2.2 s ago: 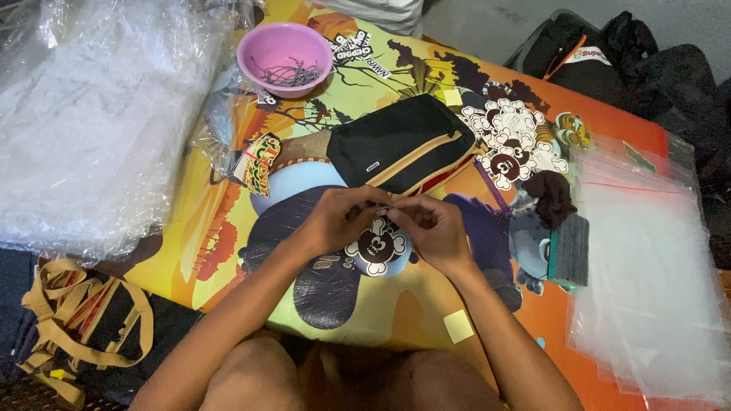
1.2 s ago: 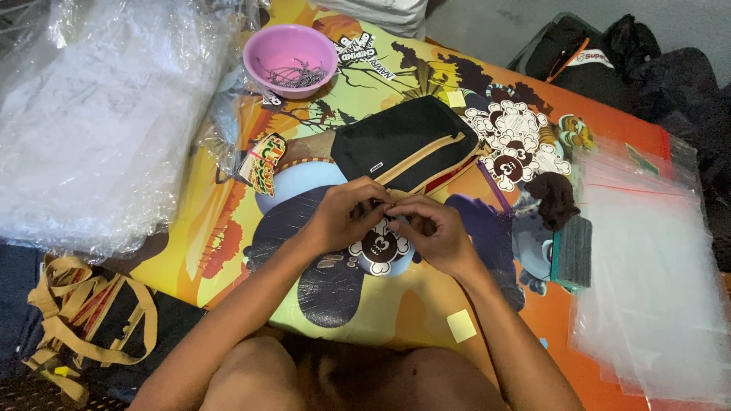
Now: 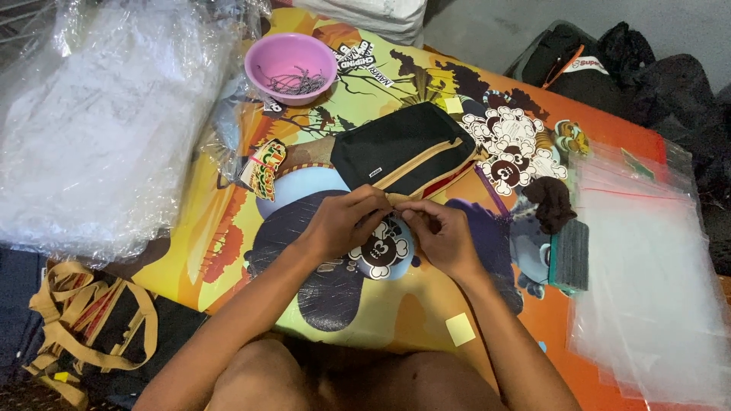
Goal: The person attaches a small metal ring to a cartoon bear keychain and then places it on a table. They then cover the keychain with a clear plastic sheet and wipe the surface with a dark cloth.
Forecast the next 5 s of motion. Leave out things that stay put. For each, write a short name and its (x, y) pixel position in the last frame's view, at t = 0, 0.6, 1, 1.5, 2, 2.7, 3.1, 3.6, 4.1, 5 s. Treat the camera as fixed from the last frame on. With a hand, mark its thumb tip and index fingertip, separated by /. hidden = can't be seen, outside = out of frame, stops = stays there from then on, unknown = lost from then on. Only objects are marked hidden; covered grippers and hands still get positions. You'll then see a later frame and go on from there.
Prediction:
skull-and-crossbones cartoon tag: (379, 251) (379, 251) (385, 249) (395, 245) stops
right hand: (404, 215)/(396, 209) (393, 222)/(400, 208) (406, 214)/(401, 202) (403, 216)/(397, 208) (401, 220)/(404, 205) (410, 211)/(411, 205) (398, 228)/(394, 221) (398, 221)/(397, 213) (393, 225)/(394, 213) (395, 217)/(396, 207)

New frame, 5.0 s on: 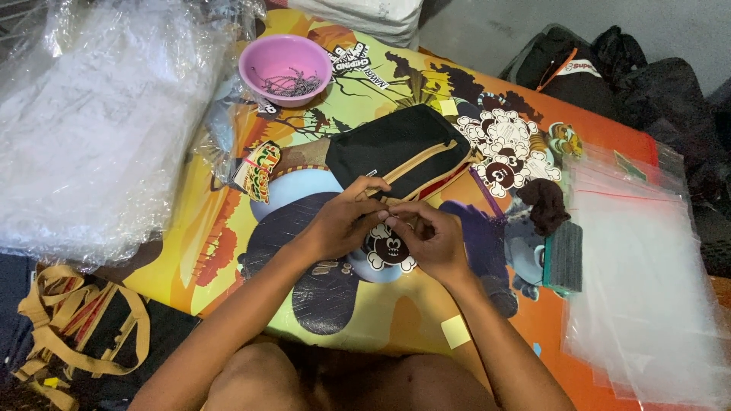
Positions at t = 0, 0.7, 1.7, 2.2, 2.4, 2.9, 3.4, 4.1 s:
right hand: (389, 219)/(391, 209) (392, 221)/(393, 208) (399, 215)/(400, 205) (400, 225)/(400, 217) (400, 225)/(406, 221) (394, 227)/(394, 226) (390, 223)/(388, 217) (386, 223)/(384, 218)

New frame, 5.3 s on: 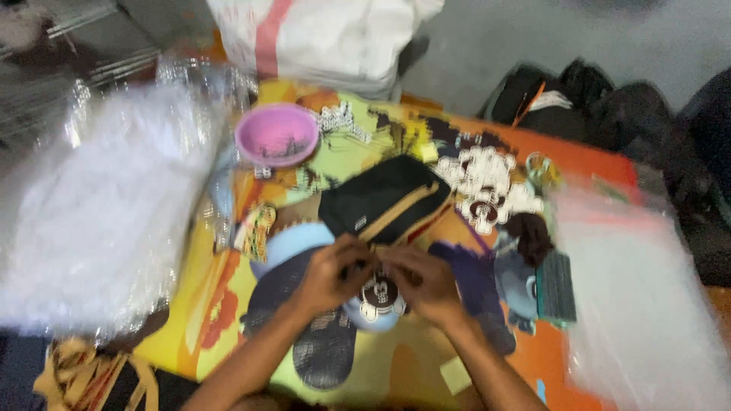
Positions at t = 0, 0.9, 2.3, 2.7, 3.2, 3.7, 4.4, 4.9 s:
skull-and-crossbones cartoon tag: (380, 293) (393, 278) (376, 302) (378, 295) (380, 288) stops
left hand: (375, 265)/(374, 261) (338, 244)/(335, 245) (370, 274)/(372, 273) (367, 269)/(372, 271) (357, 248)/(364, 239) (385, 284)/(372, 248) (371, 271)/(369, 266) (369, 270)/(372, 258)
right hand: (389, 266)/(380, 258) (424, 269)/(422, 259) (370, 292)/(370, 278) (378, 277)/(384, 269) (397, 264)/(397, 263) (402, 258)/(404, 266) (389, 269)/(387, 260) (386, 273)/(385, 265)

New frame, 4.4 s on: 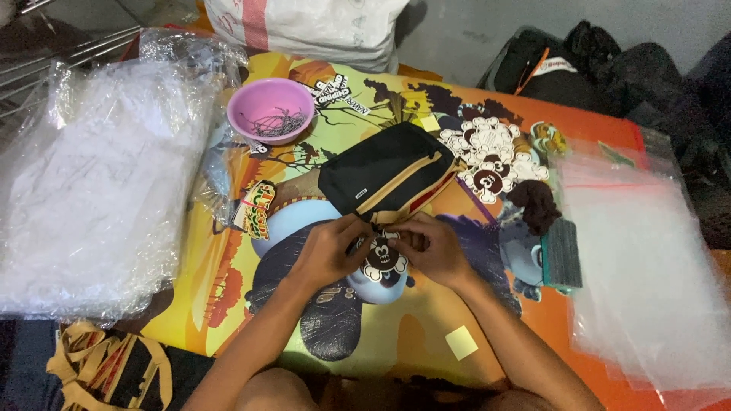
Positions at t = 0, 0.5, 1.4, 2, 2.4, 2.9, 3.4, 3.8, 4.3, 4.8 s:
skull-and-crossbones cartoon tag: (383, 257) (383, 255) (383, 263) (385, 260) (385, 260) (382, 259) (390, 265) (392, 268) (399, 257) (401, 262)
left hand: (375, 240)/(372, 235) (372, 239)/(376, 227) (374, 243)/(388, 237) (368, 238)/(382, 238) (379, 237)/(377, 236) (370, 227)/(373, 228) (374, 230)/(365, 234) (381, 248)/(364, 253) (363, 242)/(353, 240) (381, 257)/(382, 223)
right hand: (392, 238)/(390, 229) (390, 242)/(389, 234) (387, 241)/(384, 233) (383, 246)/(383, 241) (391, 244)/(387, 238) (391, 238)/(387, 234) (390, 240)/(394, 240) (382, 255)/(380, 240) (398, 232)/(399, 225) (403, 226)/(399, 226)

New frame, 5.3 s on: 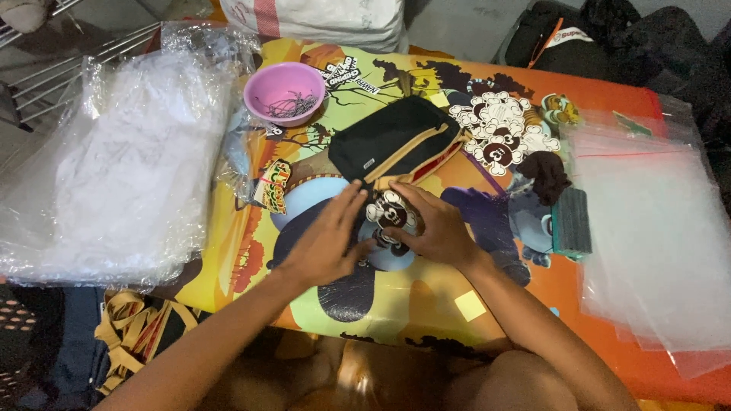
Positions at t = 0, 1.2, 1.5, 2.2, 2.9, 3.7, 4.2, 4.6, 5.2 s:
skull-and-crossbones cartoon tag: (389, 212) (364, 180) stops
black pouch with tan zipper: (395, 142) (397, 124) stops
clear plastic bag: hidden (114, 180) (101, 191) (69, 194) (58, 169) (431, 189) (430, 216) (424, 207) (421, 236)
left hand: (371, 242)/(368, 192) (188, 198)/(172, 193) (154, 214)/(158, 202) (57, 205)/(76, 186) (3, 222)/(1, 186) (338, 216)/(341, 215) (350, 219)/(359, 217) (349, 236)/(345, 215) (361, 248)/(361, 253)
right hand: (383, 230)/(387, 182) (368, 182)/(374, 161) (290, 185)/(286, 153) (210, 187)/(213, 173) (129, 129)/(160, 86) (540, 206)/(573, 136) (542, 194)/(563, 159) (541, 182)/(570, 148) (453, 248)/(450, 198)

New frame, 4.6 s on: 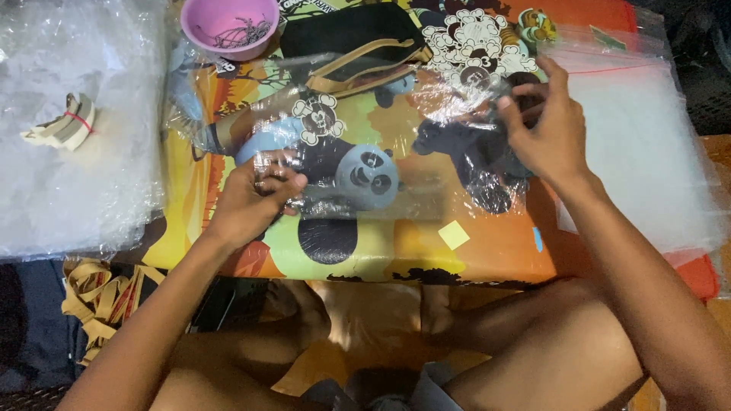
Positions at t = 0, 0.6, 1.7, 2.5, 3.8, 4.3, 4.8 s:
clear plastic bag: (383, 143) (383, 175) (370, 167) (377, 122) (406, 181) (355, 160) (338, 144)
left hand: (304, 182)/(298, 159) (320, 194)/(321, 200) (304, 210)/(272, 145) (268, 156)/(267, 156) (291, 168)/(308, 177) (230, 146)/(244, 150) (332, 177)/(309, 138)
right hand: (505, 104)/(535, 63) (417, 185)/(410, 131) (401, 181)/(410, 141) (516, 118)/(500, 109) (460, 126)/(459, 130) (470, 175)/(467, 161) (432, 232)/(430, 208)

